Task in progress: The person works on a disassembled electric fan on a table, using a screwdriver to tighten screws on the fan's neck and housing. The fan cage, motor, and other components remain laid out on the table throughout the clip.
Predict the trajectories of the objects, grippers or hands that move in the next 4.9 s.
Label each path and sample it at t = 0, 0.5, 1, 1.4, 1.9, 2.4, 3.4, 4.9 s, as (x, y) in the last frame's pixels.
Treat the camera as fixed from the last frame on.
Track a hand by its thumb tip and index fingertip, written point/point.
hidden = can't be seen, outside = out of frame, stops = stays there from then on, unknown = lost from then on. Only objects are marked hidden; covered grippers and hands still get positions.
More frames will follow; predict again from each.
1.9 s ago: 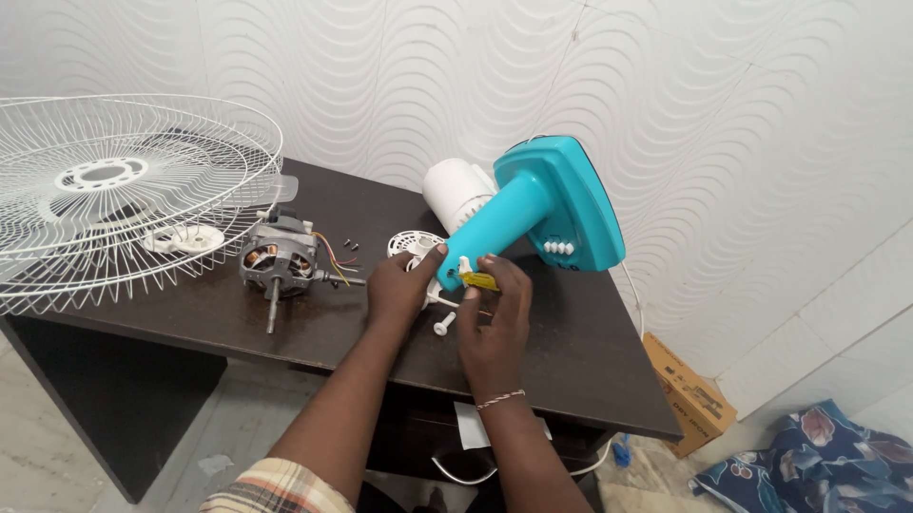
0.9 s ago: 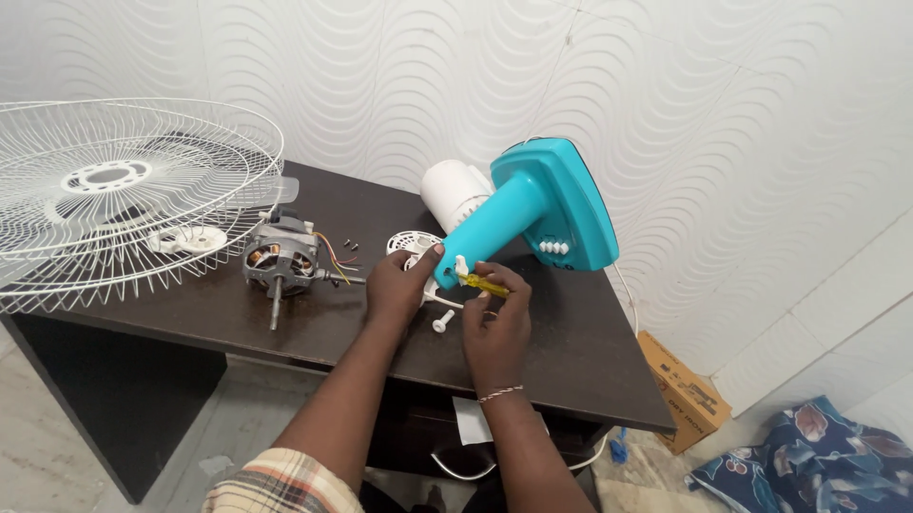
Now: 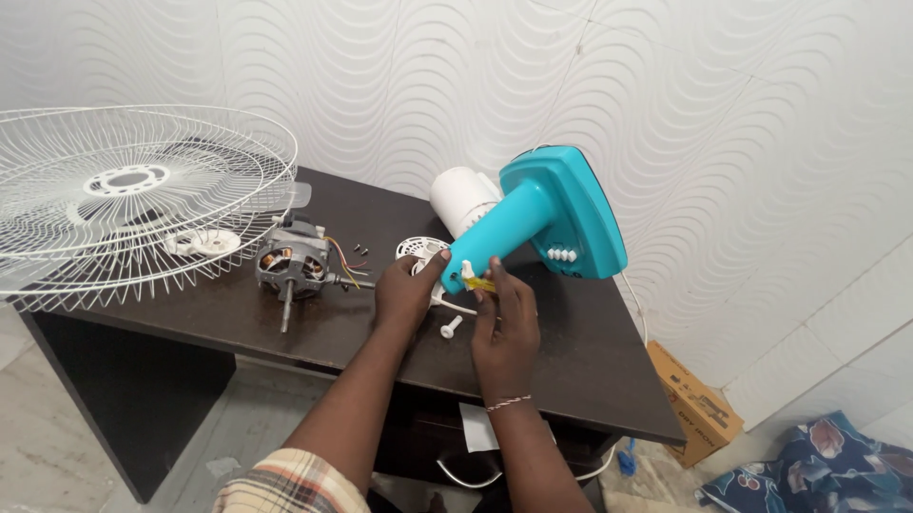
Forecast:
teal fan base with neck: (536, 211) (539, 215) (532, 212) (535, 213) (537, 213) (539, 212) (587, 236) (543, 219)
yellow screwdriver: (479, 284) (483, 289) (488, 285) (480, 291) (486, 286) (493, 285) (519, 340) (522, 318)
left hand: (444, 254)/(433, 273) (453, 264)/(432, 267) (452, 259)/(432, 269) (453, 260)/(436, 270) (457, 261)/(432, 268) (458, 263)/(438, 280) (508, 309)/(491, 283) (482, 293)/(459, 276)
right hand: (484, 292)/(493, 258) (482, 291)/(496, 261) (487, 288)/(499, 264) (472, 294)/(482, 279) (480, 294)/(492, 272) (484, 285)/(499, 272) (525, 281)/(501, 302) (496, 302)/(504, 300)

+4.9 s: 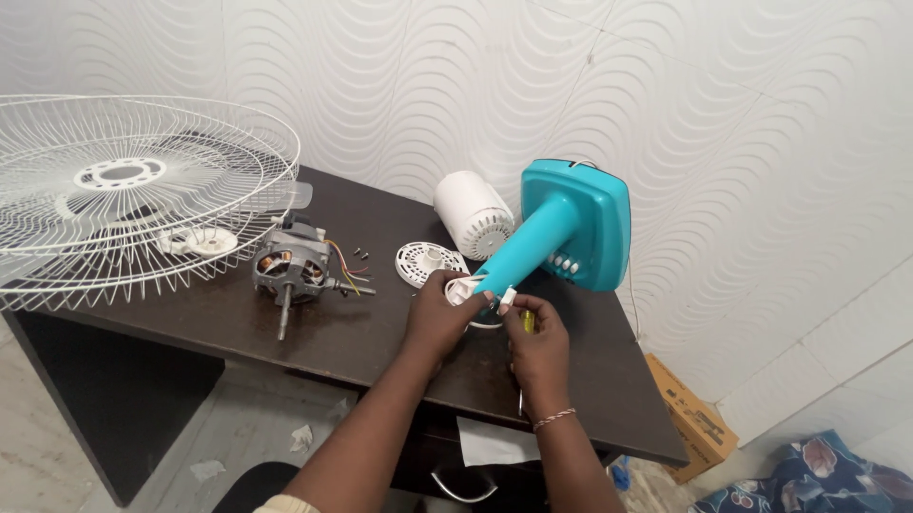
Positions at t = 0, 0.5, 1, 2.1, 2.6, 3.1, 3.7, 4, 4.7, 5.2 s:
teal fan base with neck: (553, 225) (546, 216) (545, 216) (613, 234) (624, 232) (619, 232) (627, 234) (633, 233) (630, 240) (631, 242)
yellow screwdriver: (528, 325) (511, 337) (510, 334) hidden (587, 402) (585, 399) (601, 404) (600, 407) (596, 413) (598, 421)
left hand: (488, 298)/(464, 279) (483, 284)/(462, 277) (483, 283)/(461, 274) (622, 345)/(602, 324) (476, 296)/(481, 290) (507, 302)/(504, 294) (619, 348)/(621, 323) (630, 358)/(627, 336) (390, 333)/(404, 314) (326, 325)/(343, 290)
right hand: (502, 308)/(510, 305) (491, 323)/(495, 315) (490, 314)/(496, 300) (606, 326)/(630, 316) (615, 325)/(653, 318) (617, 327)/(648, 320) (648, 337)/(650, 331) (654, 353)/(652, 343) (651, 352)/(660, 351) (651, 350)/(655, 354)

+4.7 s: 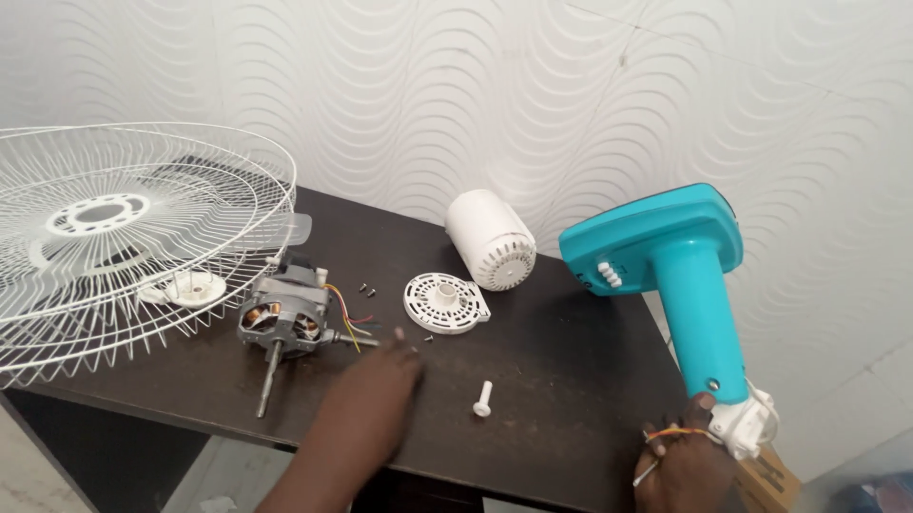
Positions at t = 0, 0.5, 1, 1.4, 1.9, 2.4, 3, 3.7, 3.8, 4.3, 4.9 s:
teal fan base with neck: (682, 264) (681, 263) (682, 255) (686, 258) (679, 245) (668, 243) (656, 235) (652, 232) stops
yellow screwdriver: (648, 470) (649, 475) (647, 468) (651, 475) (647, 466) (642, 459) (633, 451) stops
small metal nut: hidden hidden hidden hidden hidden (648, 344) (672, 347) (668, 342) (664, 341) (666, 348) hidden
left hand: (405, 382)/(420, 358) (332, 377)/(351, 334) (377, 349)/(378, 350) (454, 305)/(462, 273) (464, 286)/(467, 286) (645, 343)/(639, 341) (664, 346)/(664, 342) (663, 344)/(660, 344) (662, 343)/(661, 344) (666, 352)/(655, 325) (651, 342)/(648, 338)
right hand: (713, 399)/(723, 396) (712, 394)/(715, 395) (709, 400)/(695, 407) (707, 391)/(725, 399) (699, 388)/(714, 388) (684, 372)/(698, 367) (674, 359)/(684, 348) (667, 358)/(673, 348) (669, 359)/(675, 349) (662, 361)/(672, 348) (658, 358)/(677, 347)

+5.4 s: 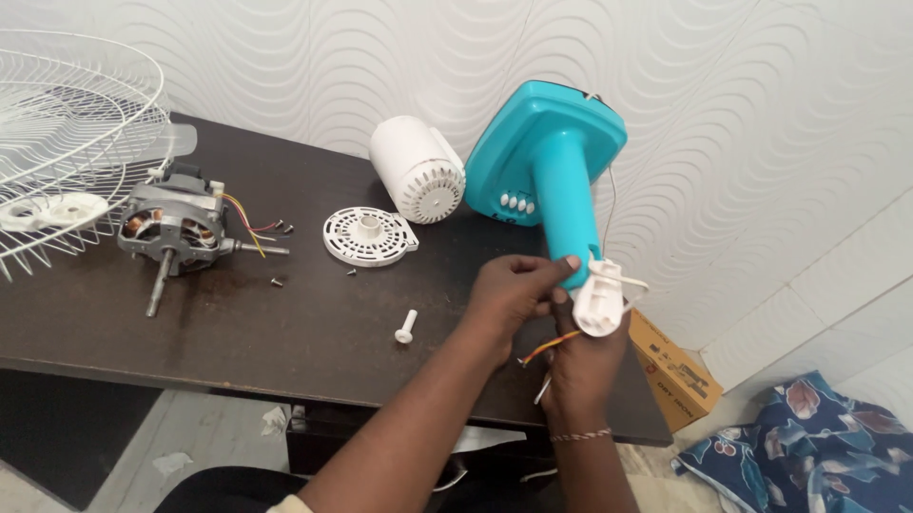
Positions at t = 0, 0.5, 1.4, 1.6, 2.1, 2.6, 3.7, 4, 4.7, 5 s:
teal fan base with neck: (556, 162) (555, 163) (547, 159) (547, 157) (547, 159) (560, 161) (562, 165) (536, 159) (521, 150) (516, 148)
yellow screwdriver: (544, 388) (548, 386) (567, 387) (588, 383) (566, 395) (576, 367) (570, 385) (561, 395) (576, 301) (547, 340)
left hand: (565, 268)/(558, 271) (567, 274)/(548, 266) (557, 284)/(548, 270) (552, 281)/(546, 266) (543, 287)/(538, 273) (544, 291)/(541, 268) (536, 274)/(534, 269) (560, 284)/(536, 271) (560, 296)/(499, 262) (525, 281)/(485, 264)
right hand: (559, 292)/(592, 280) (560, 291)/(587, 282) (557, 309)/(577, 284) (591, 305)/(588, 284) (584, 287)/(575, 286) (588, 290)/(570, 288) (582, 292)/(566, 295) (573, 289)/(565, 288) (524, 315)/(540, 292) (522, 332)/(524, 281)

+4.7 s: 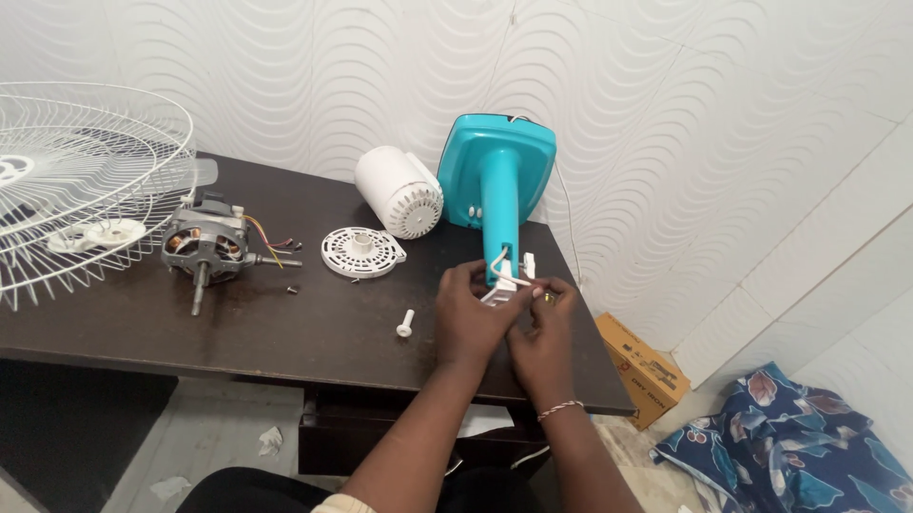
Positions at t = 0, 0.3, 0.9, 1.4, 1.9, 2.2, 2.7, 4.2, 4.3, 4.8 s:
yellow screwdriver: (548, 296) (526, 330) (557, 304) (543, 274) (527, 269) (528, 270) (521, 271) (520, 258) stops
left hand: (534, 291)/(484, 267) (506, 281)/(473, 269) (486, 269)/(463, 271) (479, 268)/(463, 268) (470, 262)/(459, 262) (470, 263)/(459, 263) (468, 262)/(455, 263) (461, 262)/(457, 266) stops
right hand: (506, 310)/(519, 290) (506, 325)/(506, 282) (552, 307)/(583, 290) (542, 277)/(553, 266) (530, 271)/(540, 260) (531, 269)/(543, 261) (523, 263)/(532, 264) (526, 265)/(527, 248) (524, 267)/(527, 252) (526, 256)/(534, 260)

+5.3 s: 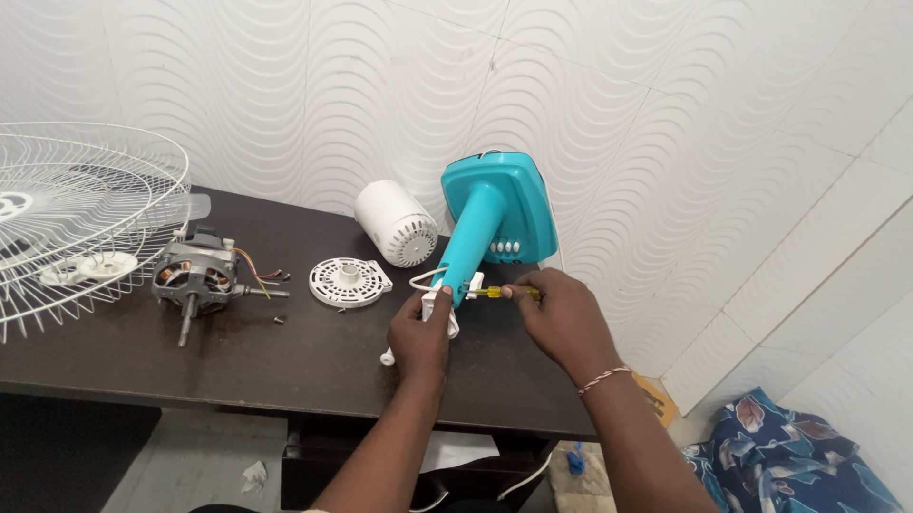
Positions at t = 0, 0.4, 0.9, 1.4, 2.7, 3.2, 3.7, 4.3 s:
right hand: (506, 289)/(517, 290) (510, 283)/(519, 274) (510, 286)/(520, 288) (518, 283)/(534, 294) (505, 290)/(526, 280) (513, 310)/(527, 300) (510, 301)/(521, 302) (499, 301)/(515, 295)

